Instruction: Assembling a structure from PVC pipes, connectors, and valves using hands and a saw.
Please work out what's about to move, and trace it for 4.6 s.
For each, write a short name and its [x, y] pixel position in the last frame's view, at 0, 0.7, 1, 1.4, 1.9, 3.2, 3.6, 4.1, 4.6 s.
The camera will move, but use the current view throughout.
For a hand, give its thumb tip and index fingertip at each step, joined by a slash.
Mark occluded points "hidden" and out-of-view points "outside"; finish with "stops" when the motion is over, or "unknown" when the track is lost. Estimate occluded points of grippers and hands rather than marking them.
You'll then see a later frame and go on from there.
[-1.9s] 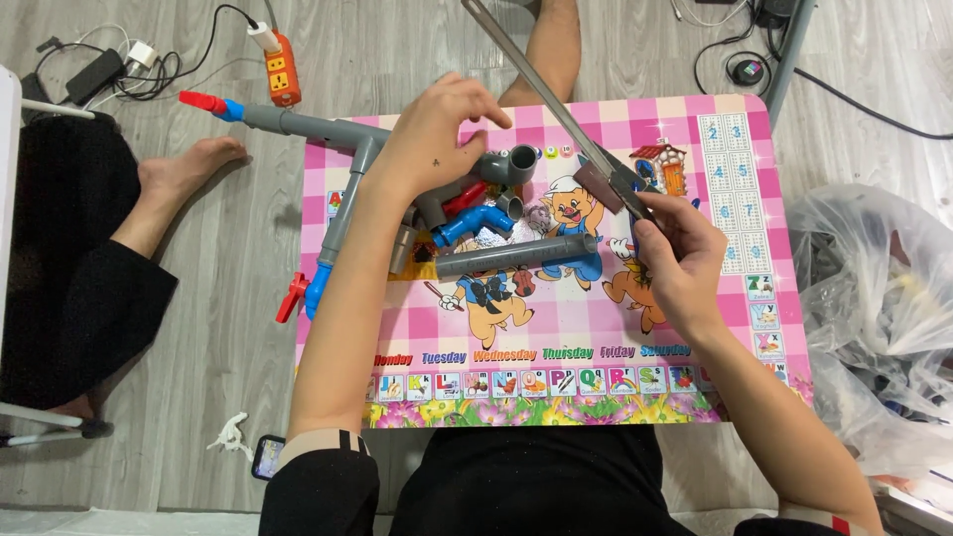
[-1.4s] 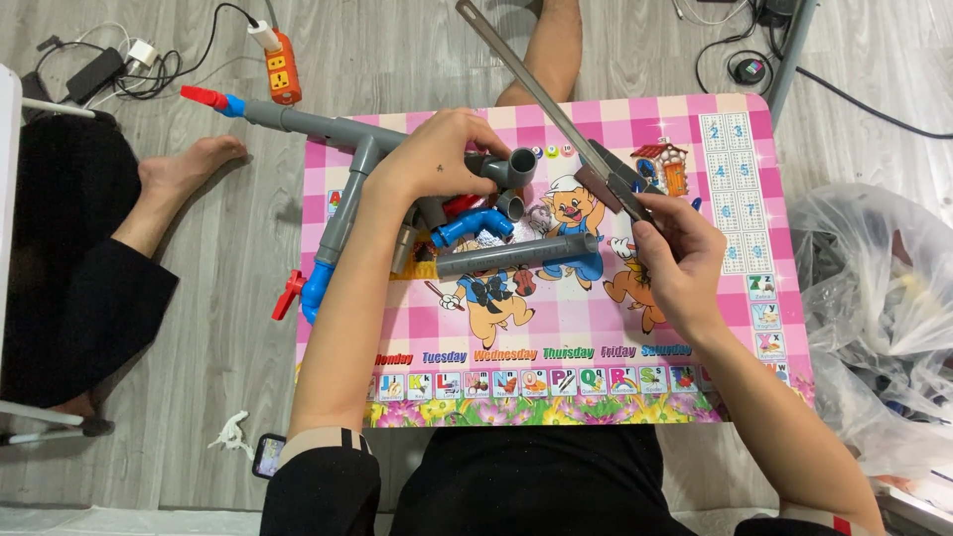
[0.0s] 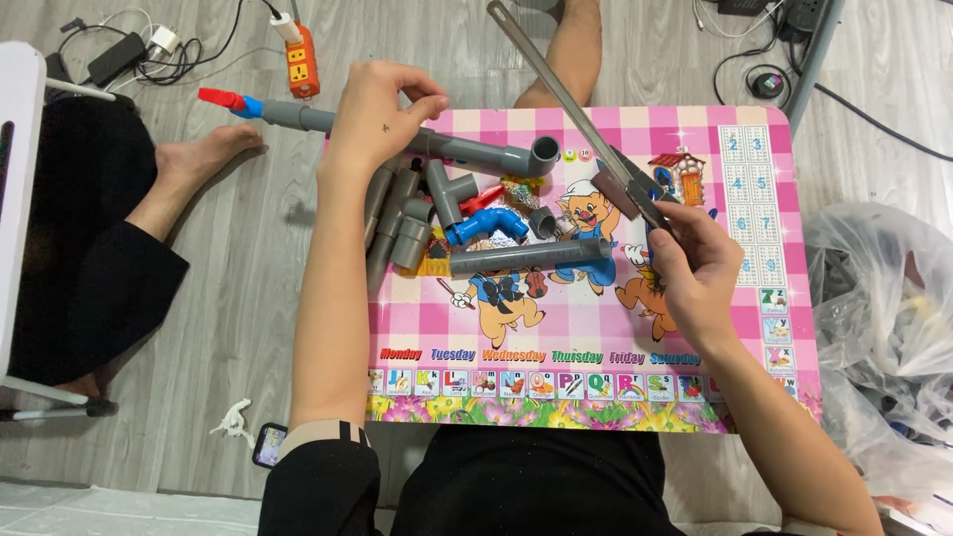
left hand: [435, 104]/[438, 98] [422, 152]/[434, 128] [422, 141]/[432, 125] [428, 120]/[439, 107] [438, 146]/[449, 128] [458, 126]/[465, 118] [446, 201]/[456, 170] [463, 181]/[457, 169] [448, 152]/[449, 145]

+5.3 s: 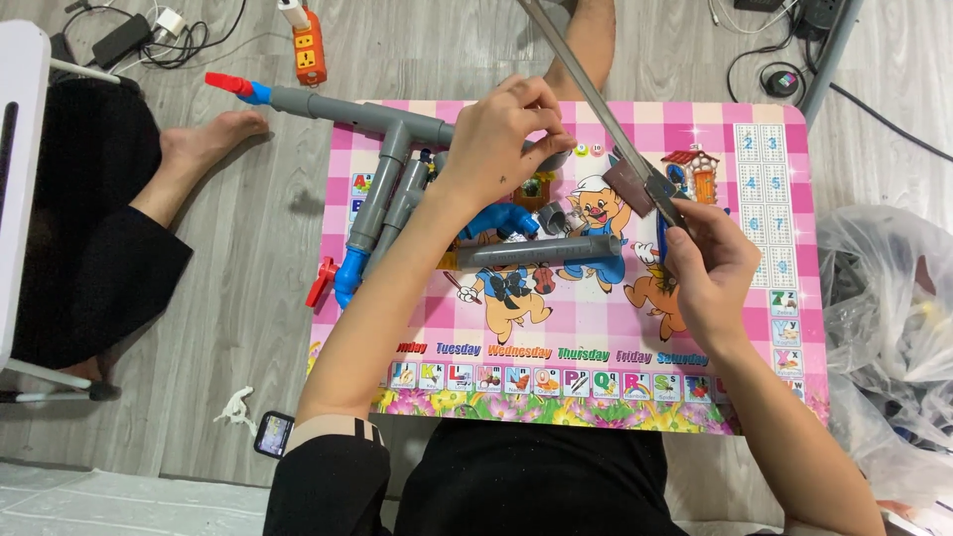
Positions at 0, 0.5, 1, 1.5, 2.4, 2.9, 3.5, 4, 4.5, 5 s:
left hand: [570, 137]/[554, 141] [546, 132]/[550, 128] [449, 165]/[427, 148] [442, 157]/[434, 158] [542, 135]/[537, 142] [391, 200]/[398, 146] [402, 192]/[403, 167] [408, 171]/[405, 158] [552, 133]/[550, 135] [544, 129]/[543, 135]

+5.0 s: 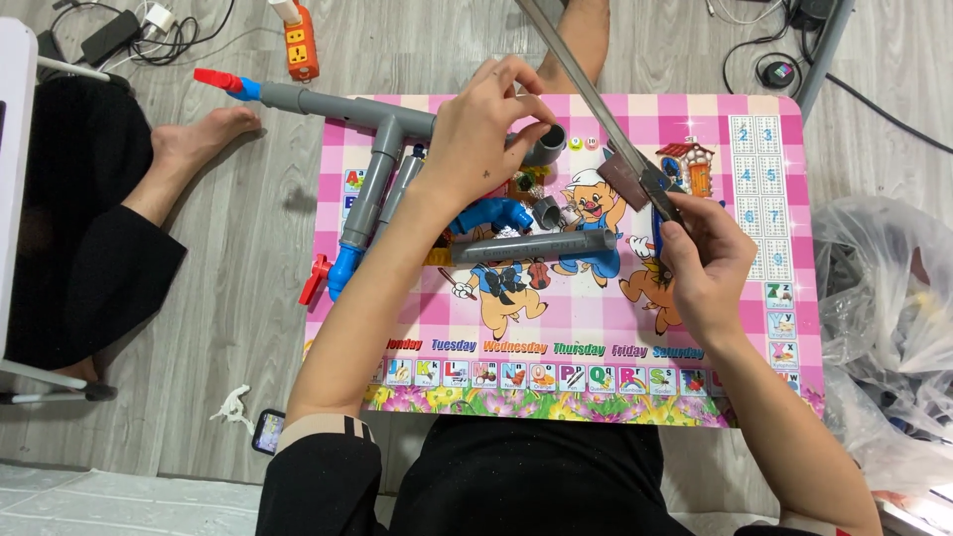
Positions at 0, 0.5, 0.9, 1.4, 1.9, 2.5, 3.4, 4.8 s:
left hand: [539, 124]/[537, 131] [403, 175]/[396, 160] [431, 195]/[416, 176] [434, 180]/[430, 174] [541, 136]/[553, 135] [388, 188]/[384, 177] [452, 122]/[466, 93] [410, 180]/[429, 162]

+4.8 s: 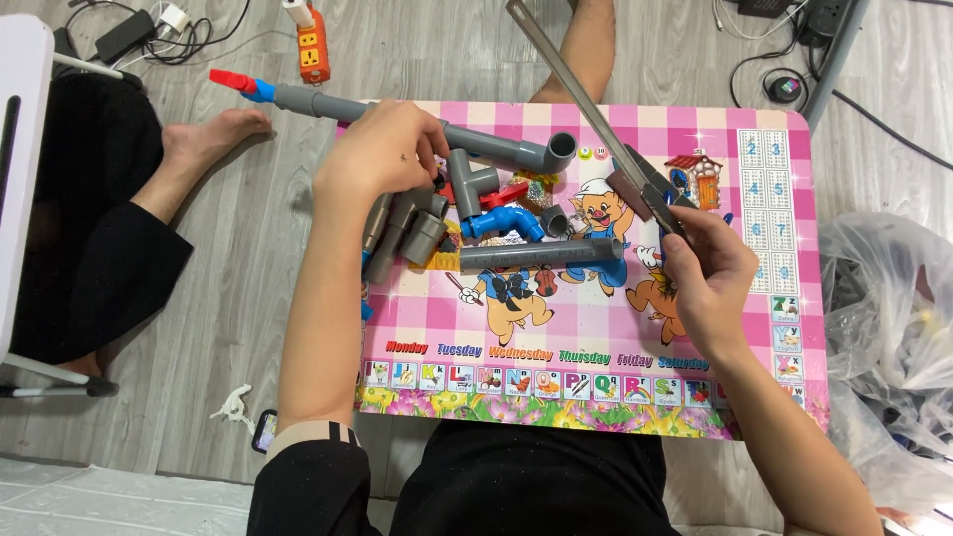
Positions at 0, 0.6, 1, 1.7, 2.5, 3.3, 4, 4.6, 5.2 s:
hand saw with black handle: [610, 143] [612, 142] [623, 143] [674, 169] [627, 160] [567, 216] [561, 230] [560, 238] [551, 256]
left hand: [420, 181]/[440, 164] [441, 173]/[443, 156] [547, 135]/[552, 121] [412, 158]/[416, 146] [412, 188]/[412, 187] [520, 253]/[519, 257] [515, 238]/[534, 240] [514, 227]/[520, 200] [538, 251]/[535, 241]
right hand: [671, 234]/[664, 210] [671, 233]/[665, 209] [676, 233]/[672, 208] [696, 240]/[692, 209] [685, 229]/[695, 220] [642, 254]/[640, 223] [637, 259]/[627, 236] [635, 263]/[631, 234] [624, 275]/[615, 256]

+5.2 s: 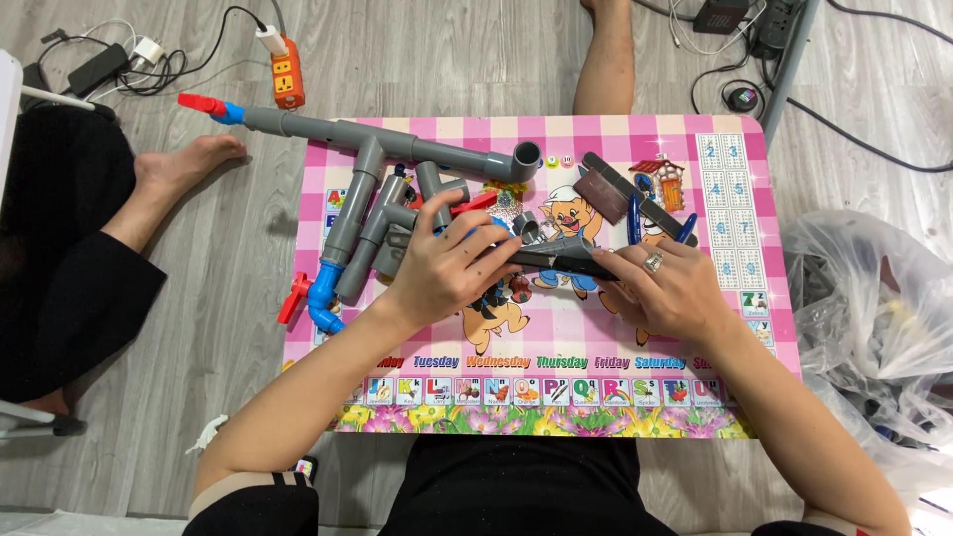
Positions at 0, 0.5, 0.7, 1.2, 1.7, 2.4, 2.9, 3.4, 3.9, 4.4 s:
hand saw with black handle: [533, 256] [549, 239] [556, 235] [581, 219] [594, 212] [617, 227] [613, 226] [624, 223] [624, 223] [602, 230]
left hand: [520, 252]/[517, 242] [506, 233]/[497, 221] [501, 228]/[493, 218] [487, 224]/[484, 210] [480, 223]/[479, 208] [491, 222]/[485, 210] [491, 216]/[477, 206] [491, 214]/[485, 209] [486, 209]/[484, 207] [513, 245]/[515, 210]
right hand: [606, 272]/[595, 252] [624, 246]/[610, 231] [626, 237]/[614, 218] [657, 222]/[646, 196] [673, 217]/[666, 185] [668, 224]/[655, 201] [648, 228]/[647, 206] [655, 223]/[654, 199] [654, 224]/[653, 202] [634, 238]/[637, 219]

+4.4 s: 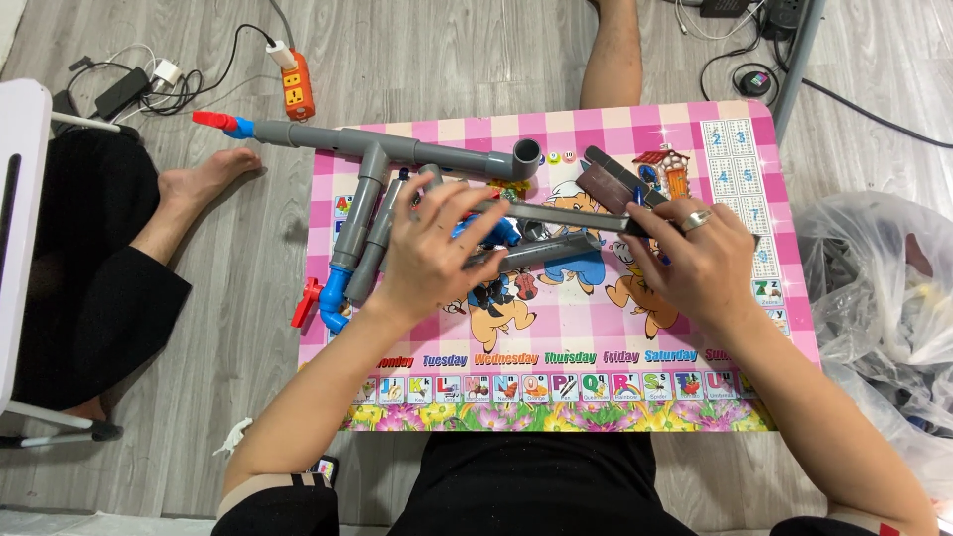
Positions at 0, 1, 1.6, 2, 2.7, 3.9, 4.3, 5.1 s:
hand saw with black handle: [599, 222] [586, 229] [611, 204] [610, 205] [607, 205] [618, 197] [624, 187] [618, 188]
left hand: [509, 241]/[508, 204] [520, 237]/[511, 244] [491, 216]/[493, 216] [506, 228]/[492, 234] [483, 221]/[494, 216] [492, 216]/[480, 222] [515, 151]/[502, 159] [488, 197]/[503, 203]
right hand: [631, 228]/[633, 208] [616, 235]/[622, 218] [647, 212]/[648, 199] [647, 213]/[650, 200] [646, 214]/[647, 201] [656, 208]/[657, 196] [660, 202]/[663, 191] [655, 204]/[655, 193]

